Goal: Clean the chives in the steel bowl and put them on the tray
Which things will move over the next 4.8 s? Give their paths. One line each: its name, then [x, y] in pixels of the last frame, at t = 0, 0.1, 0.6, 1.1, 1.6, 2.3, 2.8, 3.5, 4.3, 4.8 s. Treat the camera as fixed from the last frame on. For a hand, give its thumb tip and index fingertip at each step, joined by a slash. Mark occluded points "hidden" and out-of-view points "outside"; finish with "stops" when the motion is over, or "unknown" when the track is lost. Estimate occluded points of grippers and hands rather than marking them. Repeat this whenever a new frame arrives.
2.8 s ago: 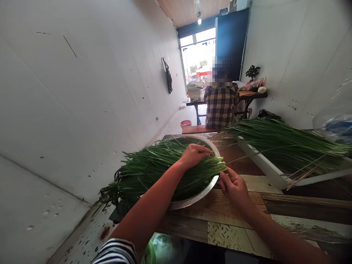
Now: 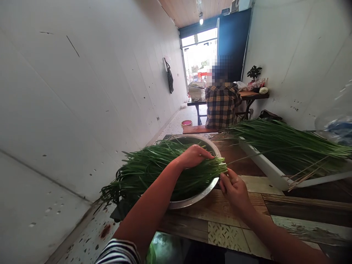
bunch of green chives with pale stem ends: [208, 168] [207, 169] [205, 173] [208, 166] [209, 166] [209, 166] [208, 167] [201, 175] [209, 165] [209, 165]
left hand: [206, 158]/[215, 161] [202, 154]/[210, 157] [203, 155]/[203, 156] [209, 155]/[212, 152] [209, 153]/[210, 153] [209, 153]/[211, 152] [210, 153]/[211, 152] [201, 155]/[203, 155] [211, 151]/[212, 151] [211, 150]/[213, 153]
right hand: [219, 173]/[218, 175] [218, 177]/[216, 175] [217, 182]/[213, 176] [220, 170]/[221, 173] [220, 170]/[221, 173] [220, 170]/[220, 174] [219, 171]/[221, 175] [215, 188]/[210, 181] [220, 169]/[220, 172] [220, 170]/[222, 175]

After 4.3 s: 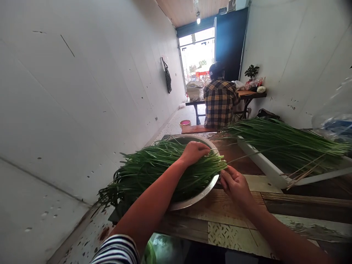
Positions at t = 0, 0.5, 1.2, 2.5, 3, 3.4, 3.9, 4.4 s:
bunch of green chives with pale stem ends: [208, 165] [208, 165] [208, 165] [207, 165] [200, 174] [206, 167] [208, 164] [208, 164]
left hand: [210, 150]/[211, 151] [210, 150]/[212, 152] [209, 151]/[211, 152] [198, 147]/[204, 147] [202, 159]/[204, 158] [204, 151]/[206, 150] [209, 149]/[210, 148] [211, 149]/[212, 149]
right hand: [219, 169]/[219, 172] [219, 169]/[221, 175] [219, 170]/[219, 172] [218, 174]/[216, 174] [213, 188]/[208, 180] [218, 174]/[217, 175] [220, 169]/[219, 172] [220, 169]/[221, 173]

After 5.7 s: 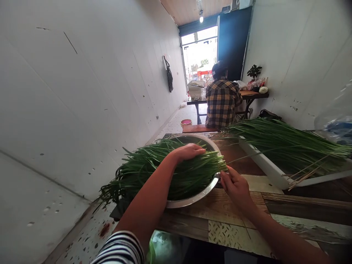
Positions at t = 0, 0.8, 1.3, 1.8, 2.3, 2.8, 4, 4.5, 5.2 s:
left hand: [208, 151]/[204, 158] [206, 147]/[207, 147] [211, 148]/[212, 148] [212, 148]/[213, 150] [211, 149]/[214, 150] [211, 148]/[213, 149] [212, 153]/[217, 154] [213, 148]/[213, 150] [215, 150]/[213, 156]
right hand: [221, 172]/[217, 171] [221, 170]/[221, 175] [221, 168]/[223, 174] [221, 168]/[223, 175] [221, 168]/[223, 174] [221, 168]/[223, 174] [222, 170]/[221, 175] [220, 169]/[216, 173] [220, 169]/[217, 176]

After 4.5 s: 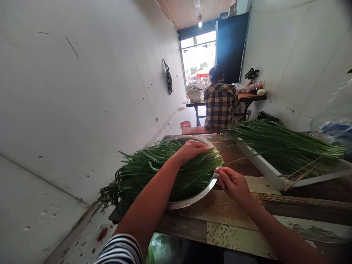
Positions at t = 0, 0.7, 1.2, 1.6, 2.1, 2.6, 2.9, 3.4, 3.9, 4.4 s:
bunch of green chives with pale stem ends: [206, 162] [206, 164] [199, 173] [206, 166] [207, 165] [208, 164] [208, 164] [208, 165] [207, 163] [193, 179]
left hand: [211, 149]/[211, 151] [213, 151]/[211, 157] [206, 159]/[208, 157] [206, 152]/[206, 151] [209, 152]/[212, 152] [209, 152]/[211, 150] [209, 152]/[210, 149] [209, 152]/[212, 150] [211, 151]/[213, 152] [201, 160]/[202, 160]
right hand: [218, 170]/[214, 174] [218, 170]/[215, 177] [209, 193]/[206, 200] [218, 174]/[216, 174] [219, 169]/[221, 177] [220, 169]/[222, 177] [219, 169]/[220, 176] [219, 170]/[218, 172] [220, 171]/[218, 173] [209, 199]/[198, 187]

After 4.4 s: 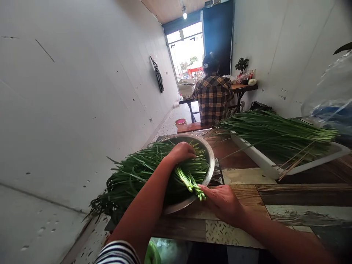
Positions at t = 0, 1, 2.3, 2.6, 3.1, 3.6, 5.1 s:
bunch of green chives with pale stem ends: [186, 180] [202, 159] [202, 160] [202, 161] [202, 160] [202, 161] [186, 173]
left hand: [195, 158]/[196, 158] [201, 146]/[204, 146] [202, 146]/[205, 146] [201, 146]/[205, 146] [202, 146]/[206, 146] [202, 150]/[207, 151] [191, 126]/[190, 129]
right hand: [205, 198]/[192, 188] [214, 165]/[217, 171] [214, 165]/[215, 168] [214, 165]/[213, 164] [214, 165]/[214, 166] [213, 165]/[213, 169] [208, 198]/[195, 185]

